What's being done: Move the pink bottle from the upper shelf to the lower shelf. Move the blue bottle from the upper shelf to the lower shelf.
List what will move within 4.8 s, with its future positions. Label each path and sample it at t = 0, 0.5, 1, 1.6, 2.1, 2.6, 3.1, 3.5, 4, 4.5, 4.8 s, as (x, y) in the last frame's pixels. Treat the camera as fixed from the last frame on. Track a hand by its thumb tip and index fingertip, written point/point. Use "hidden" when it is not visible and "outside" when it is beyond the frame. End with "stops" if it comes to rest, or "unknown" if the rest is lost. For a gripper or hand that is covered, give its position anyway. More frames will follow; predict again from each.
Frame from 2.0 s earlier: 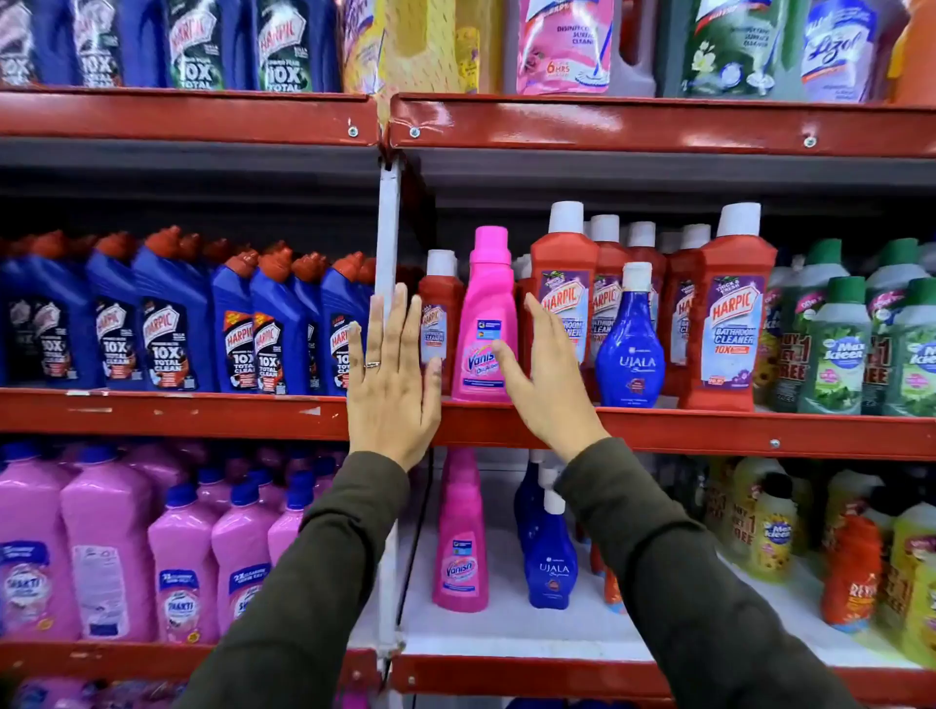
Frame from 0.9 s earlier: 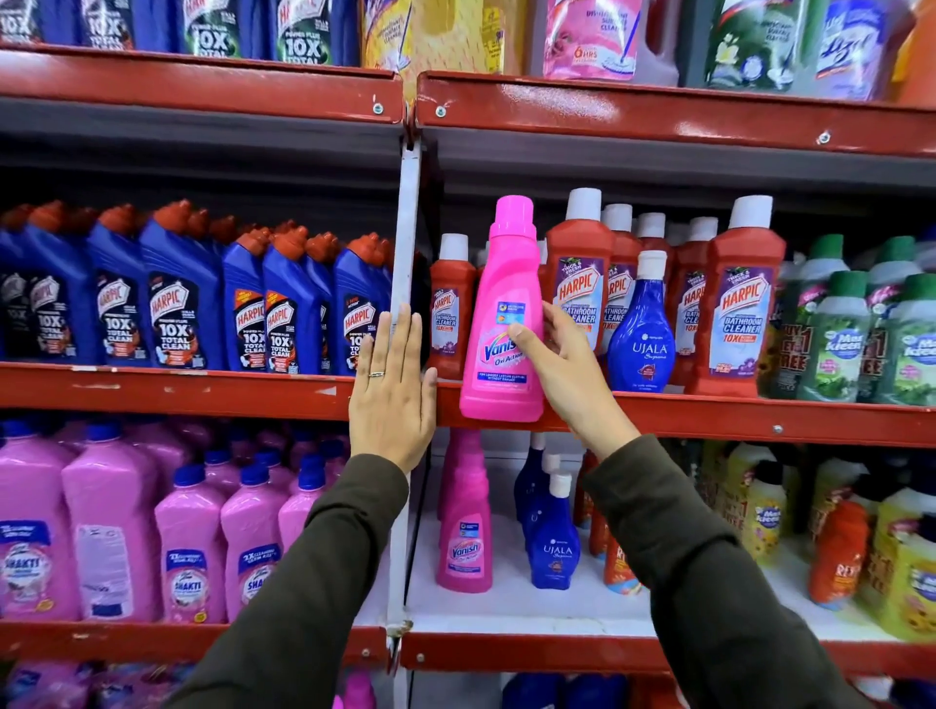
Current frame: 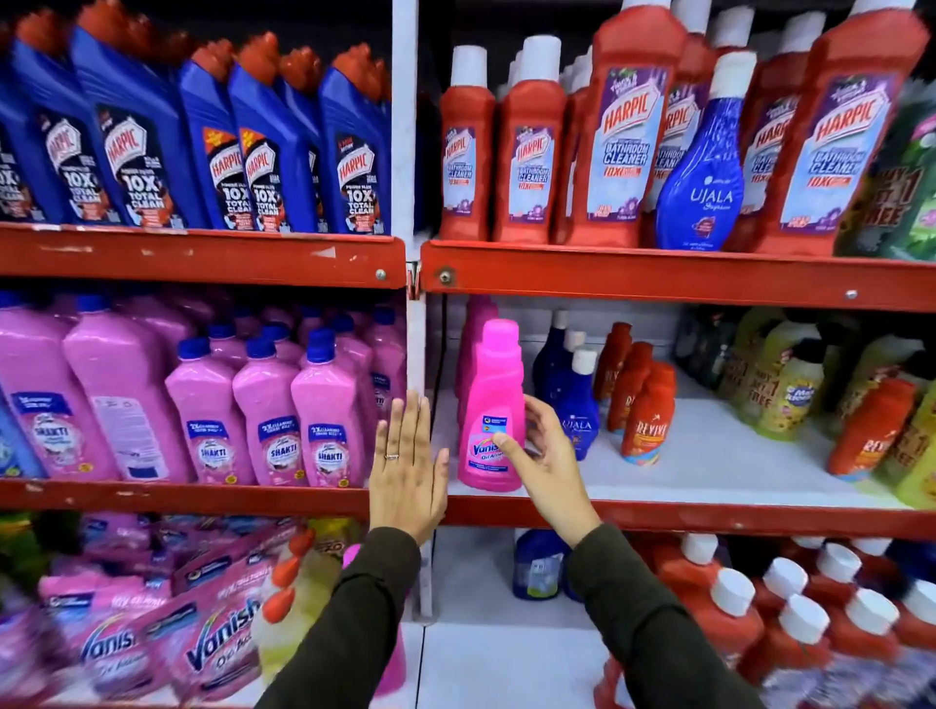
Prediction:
blue Ujala bottle: (705, 172) (705, 172) (705, 172) (705, 172) (706, 174) (732, 139) (710, 234) (637, 381) (592, 434) (588, 434) (599, 425)
left hand: (436, 446)/(414, 394) (441, 459)/(419, 412) (465, 452)/(438, 403) (564, 281)/(542, 213) (583, 243)/(568, 176) (581, 246)/(571, 177) (582, 280)/(570, 209) (548, 389)/(532, 324) (523, 465)/(505, 411) (522, 469)/(507, 417) (561, 456)/(547, 403)
right hand: (497, 436)/(511, 398) (484, 441)/(501, 408) (525, 436)/(548, 392) (661, 279)/(723, 216) (720, 197)/(730, 151) (756, 147)/(771, 102) (733, 246)/(742, 192) (651, 400)/(657, 348) (597, 452)/(606, 419) (592, 452)/(606, 418) (627, 443)/(637, 414)

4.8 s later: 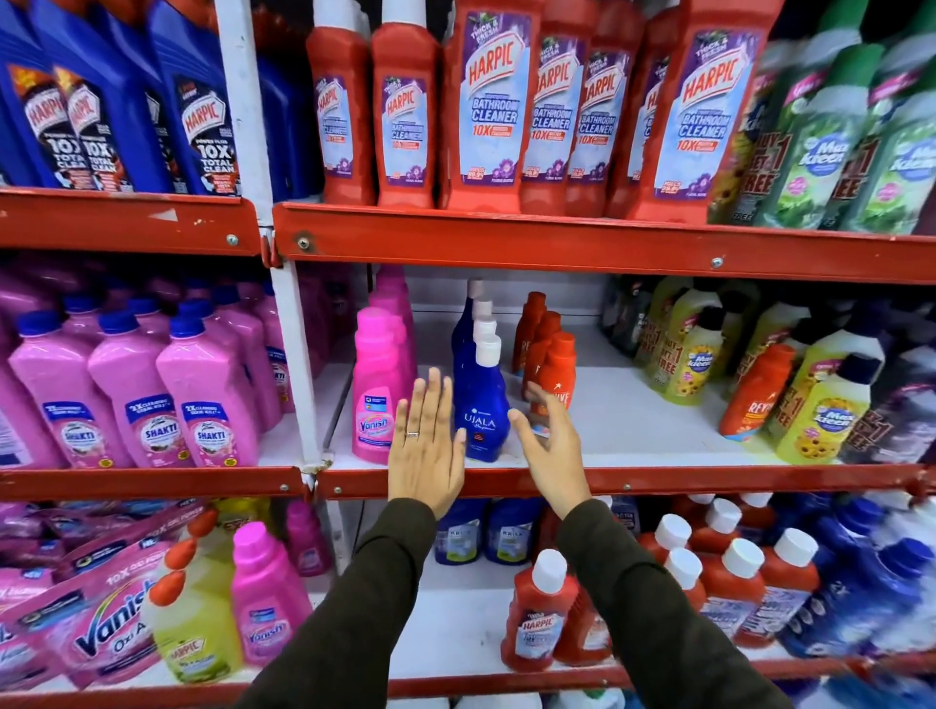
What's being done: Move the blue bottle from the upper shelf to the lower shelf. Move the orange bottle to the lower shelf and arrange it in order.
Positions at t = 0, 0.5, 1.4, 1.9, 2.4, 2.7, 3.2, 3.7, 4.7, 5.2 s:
orange Revive bottle: (756, 393) (756, 393) (711, 380) (585, 402) (564, 408) stops
left hand: (453, 427)/(434, 375) (513, 436)/(500, 385) (510, 434)/(497, 384) (511, 435)/(497, 384) (520, 438)/(502, 384) (562, 426)/(536, 386) (547, 405)/(547, 411) (519, 430)/(514, 405) (457, 403)/(473, 409) (362, 422)/(350, 396)
right hand: (515, 412)/(529, 383) (713, 385)/(745, 372) (711, 360)/(736, 357) (576, 379)/(606, 375) (551, 390)/(585, 377) (634, 393)/(605, 396) (609, 403)/(576, 405) (621, 421)/(593, 410) (519, 405)/(495, 406) (463, 424)/(440, 411)

